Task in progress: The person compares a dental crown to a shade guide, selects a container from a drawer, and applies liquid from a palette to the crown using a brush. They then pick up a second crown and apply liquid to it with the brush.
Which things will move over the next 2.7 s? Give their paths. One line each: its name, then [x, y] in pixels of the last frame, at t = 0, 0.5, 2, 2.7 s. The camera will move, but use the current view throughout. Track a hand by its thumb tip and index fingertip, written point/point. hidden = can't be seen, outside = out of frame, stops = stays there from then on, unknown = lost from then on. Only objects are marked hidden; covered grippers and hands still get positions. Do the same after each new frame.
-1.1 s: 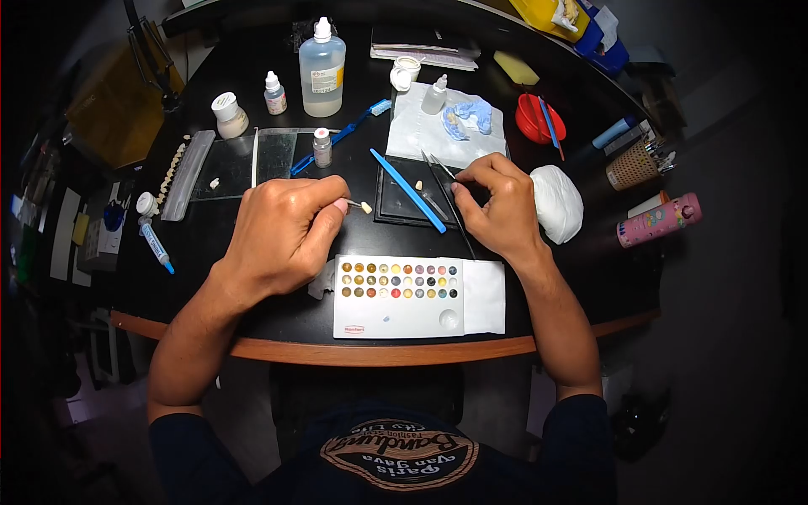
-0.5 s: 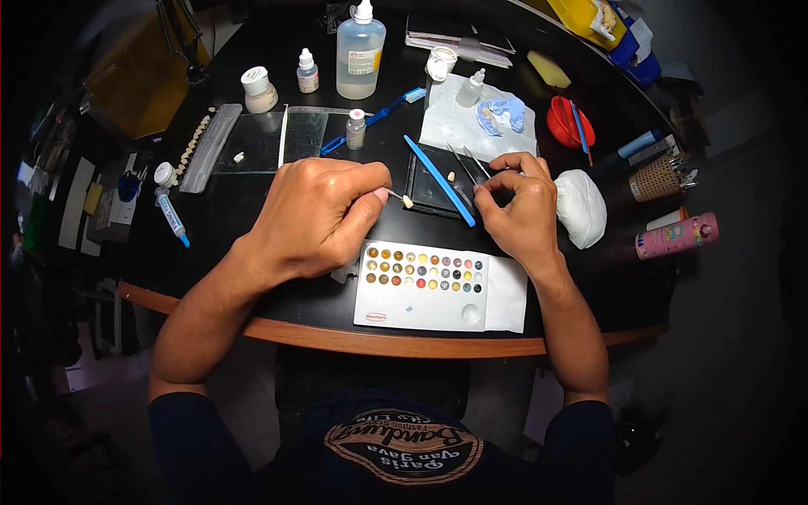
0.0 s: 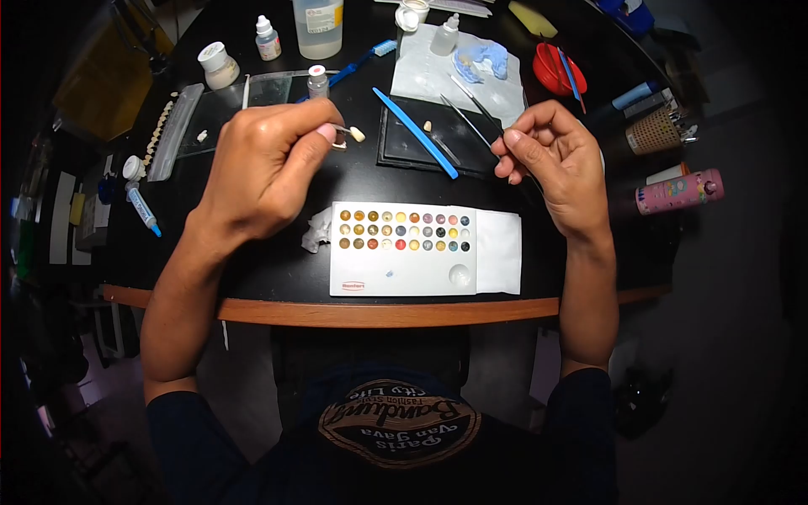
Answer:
thin black paintbrush: [502, 133] [544, 204] [530, 162] [541, 160]
right hand: [512, 135]/[504, 140] [546, 224]/[525, 211] [500, 176]/[514, 186] [515, 165]/[518, 177]

